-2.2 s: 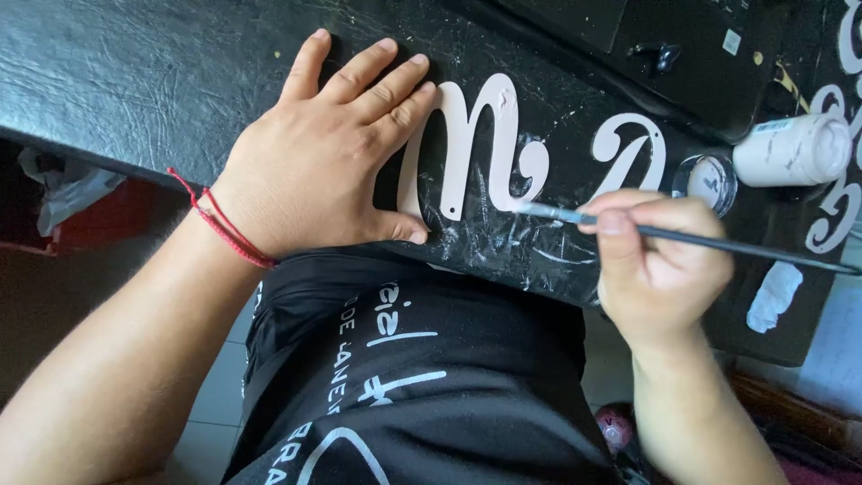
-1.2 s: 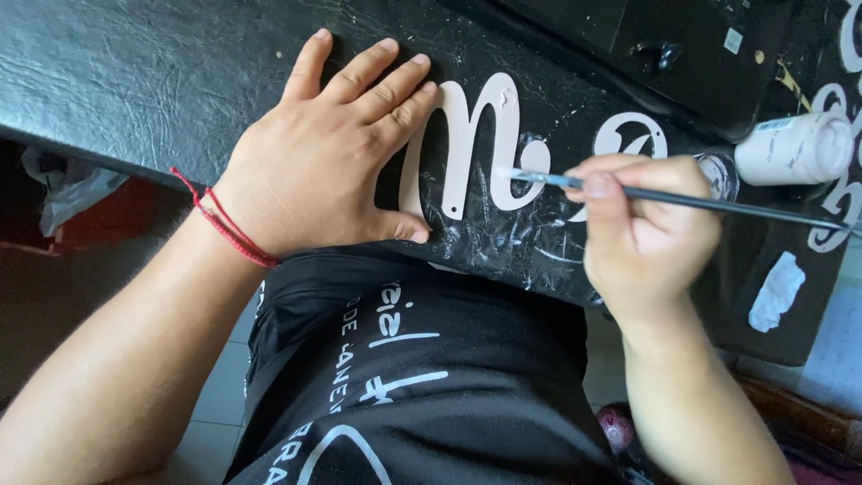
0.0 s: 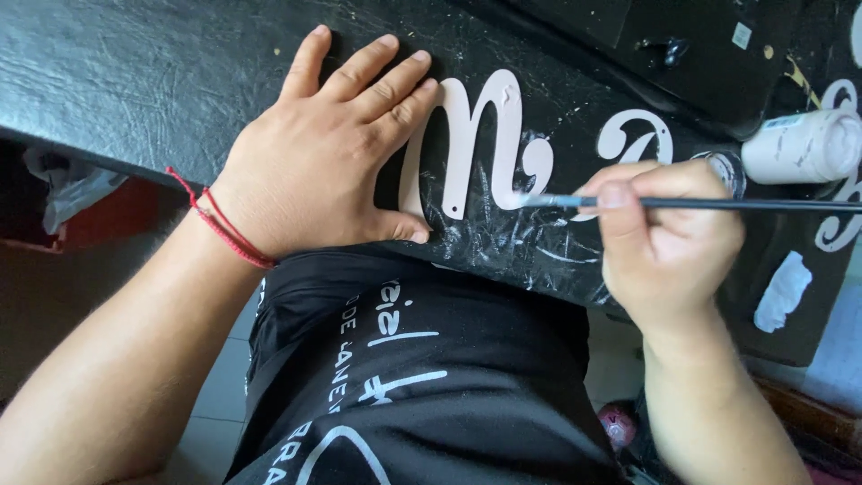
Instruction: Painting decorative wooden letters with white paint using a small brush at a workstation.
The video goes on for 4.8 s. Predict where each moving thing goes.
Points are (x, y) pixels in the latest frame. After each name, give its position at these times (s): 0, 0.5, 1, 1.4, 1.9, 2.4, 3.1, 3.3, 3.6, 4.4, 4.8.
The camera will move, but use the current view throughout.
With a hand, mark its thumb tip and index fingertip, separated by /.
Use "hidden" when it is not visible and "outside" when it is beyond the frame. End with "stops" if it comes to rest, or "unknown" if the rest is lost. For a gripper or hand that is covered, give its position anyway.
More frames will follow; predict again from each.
thin black-handled paintbrush: (690, 203) (703, 211) (711, 199) (727, 196) (728, 191) (717, 180) (715, 124) (733, 109) (711, 91) stops
right hand: (609, 178)/(624, 192) (620, 189)/(640, 199) (633, 177)/(646, 188) (657, 165)/(675, 180) (639, 165)/(663, 182) (620, 156)/(638, 176) (637, 111)/(648, 130) (671, 83)/(679, 105) (629, 89)/(650, 104) (620, 96)/(635, 108) (628, 91)/(643, 99)

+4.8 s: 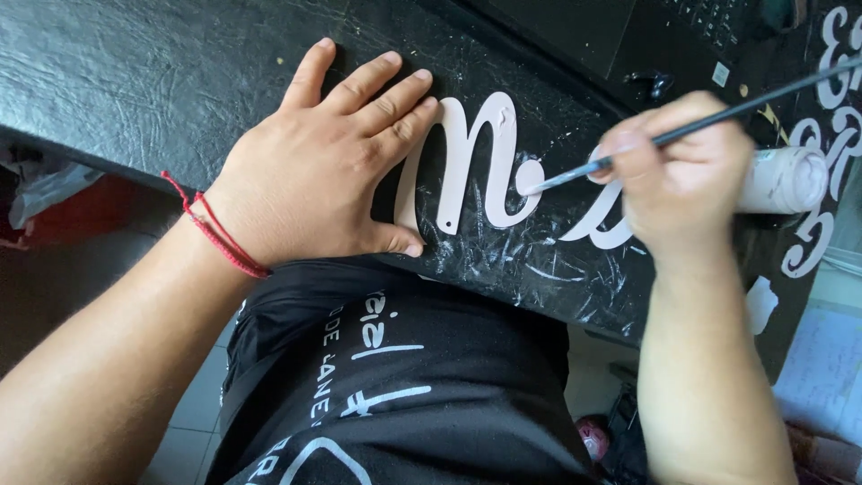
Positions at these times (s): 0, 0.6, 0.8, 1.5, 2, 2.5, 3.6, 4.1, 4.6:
thin black-handled paintbrush: (691, 128) (675, 208) (669, 202) (681, 164) (672, 127) (659, 129) (682, 136) (672, 73) (698, 63)
right hand: (621, 125)/(634, 133) (601, 171)/(619, 187) (594, 191)/(610, 203) (610, 129)/(631, 150) (594, 106)/(617, 121) (576, 106)/(594, 127) (603, 113)/(618, 134) (596, 65)/(609, 81) (629, 40)/(649, 51)

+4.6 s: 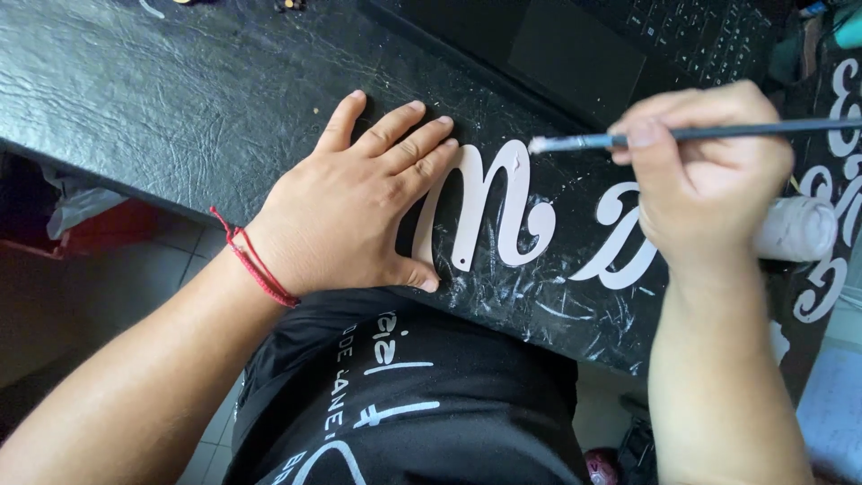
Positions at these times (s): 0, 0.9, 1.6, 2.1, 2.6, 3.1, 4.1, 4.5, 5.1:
thin black-handled paintbrush: (700, 133) (679, 145) (649, 188) (675, 170) (674, 180) (649, 195) (676, 190) (691, 175) (692, 135)
right hand: (636, 108)/(655, 119) (590, 126)/(601, 135) (561, 168)/(578, 172) (604, 147)/(633, 151) (598, 150)/(627, 158) (582, 168)/(601, 176) (605, 163)/(629, 171) (620, 154)/(642, 163) (627, 117)/(649, 125)

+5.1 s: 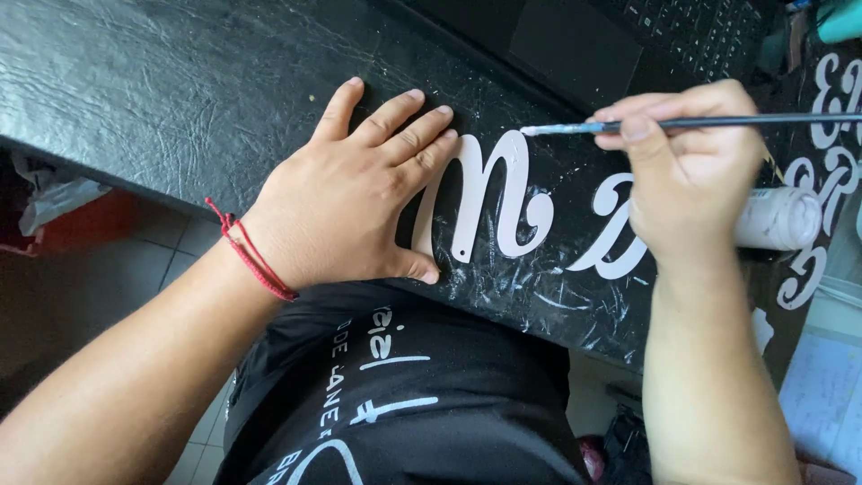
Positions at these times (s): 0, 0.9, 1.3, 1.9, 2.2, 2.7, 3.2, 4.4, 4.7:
thin black-handled paintbrush: (694, 123) (684, 124) (683, 167) (670, 254) (638, 249) (633, 270) (633, 260) (622, 214) (661, 201)
white wooden cursive letter M: (477, 195) (475, 197) (475, 199) (486, 227) stops
left hand: (440, 285)/(459, 134) (437, 287)/(458, 135) (436, 293)/(458, 132) (432, 325)/(468, 167) (436, 323)/(475, 170) (437, 321)/(474, 170) (438, 322)/(471, 168) (436, 322)/(468, 169) (443, 323)/(456, 155)
right hand: (630, 105)/(651, 113) (641, 114)/(657, 119) (668, 151)/(679, 151) (629, 225)/(649, 226) (587, 214)/(603, 224) (565, 236)/(580, 247) (563, 228)/(575, 239) (538, 225)/(554, 223) (596, 195)/(622, 190)

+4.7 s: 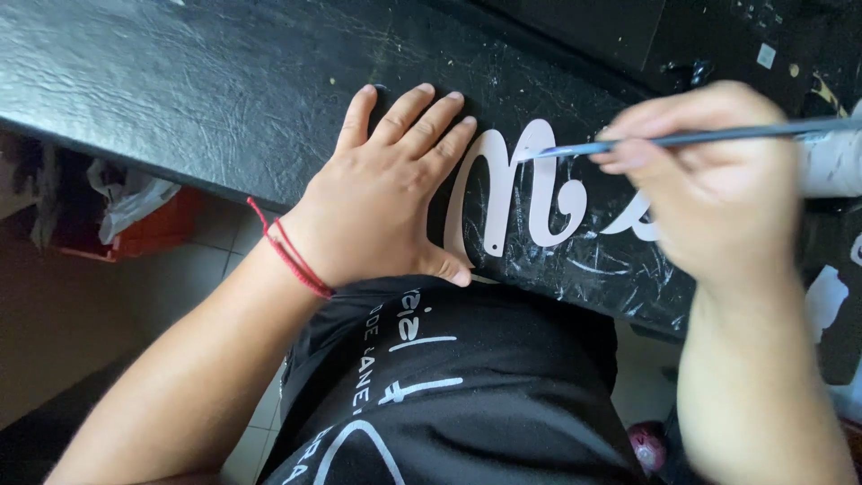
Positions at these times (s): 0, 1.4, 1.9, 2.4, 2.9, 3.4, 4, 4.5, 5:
thin black-handled paintbrush: (690, 137) (751, 158) (753, 159) (777, 144) (767, 123) (752, 221) (709, 248) (620, 292) (639, 279)
white wooden cursive letter M: (506, 189) (523, 193) (519, 196) (519, 200) stops
left hand: (473, 289)/(473, 119) (479, 233)/(502, 128) (476, 237)/(501, 130) (474, 239)/(504, 132) (473, 238)/(502, 130) (475, 237)/(500, 130) (486, 223)/(498, 131) (479, 205)/(499, 135) (479, 208)/(498, 133)
right hand: (619, 141)/(647, 131) (659, 139)/(658, 137) (650, 156)/(656, 158) (672, 151)/(669, 155) (653, 136)/(650, 138) (669, 180)/(689, 177) (642, 202)/(653, 201) (567, 246)/(577, 246) (579, 237)/(591, 238)

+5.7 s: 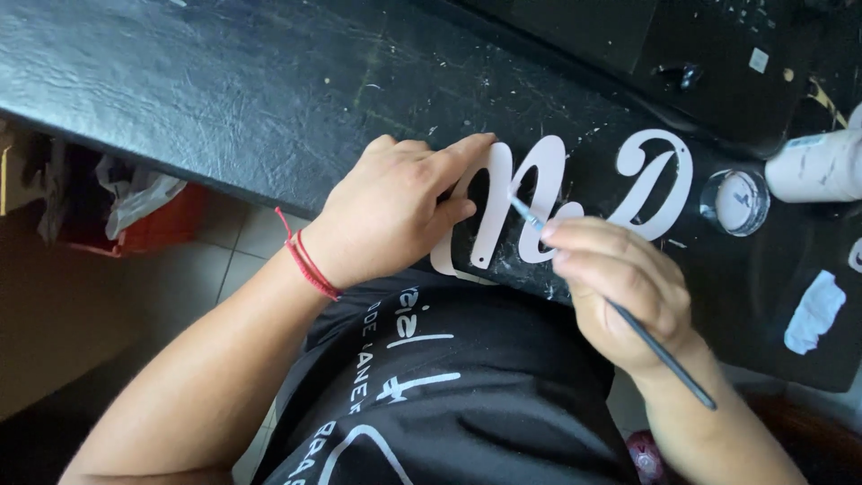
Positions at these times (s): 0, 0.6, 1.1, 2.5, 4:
thin black-handled paintbrush: (612, 303) (663, 329) outside outside (632, 264)
white wooden cursive letter M: (504, 203) (507, 206) (496, 205) (462, 171) (492, 190)
left hand: (467, 209)/(489, 140) (468, 208)/(492, 138) (455, 177)/(459, 165) (425, 135)/(432, 119) (470, 135)/(453, 145)
right hand: (551, 257)/(561, 260) (572, 297)/(584, 296) outside outside (596, 245)/(608, 244)

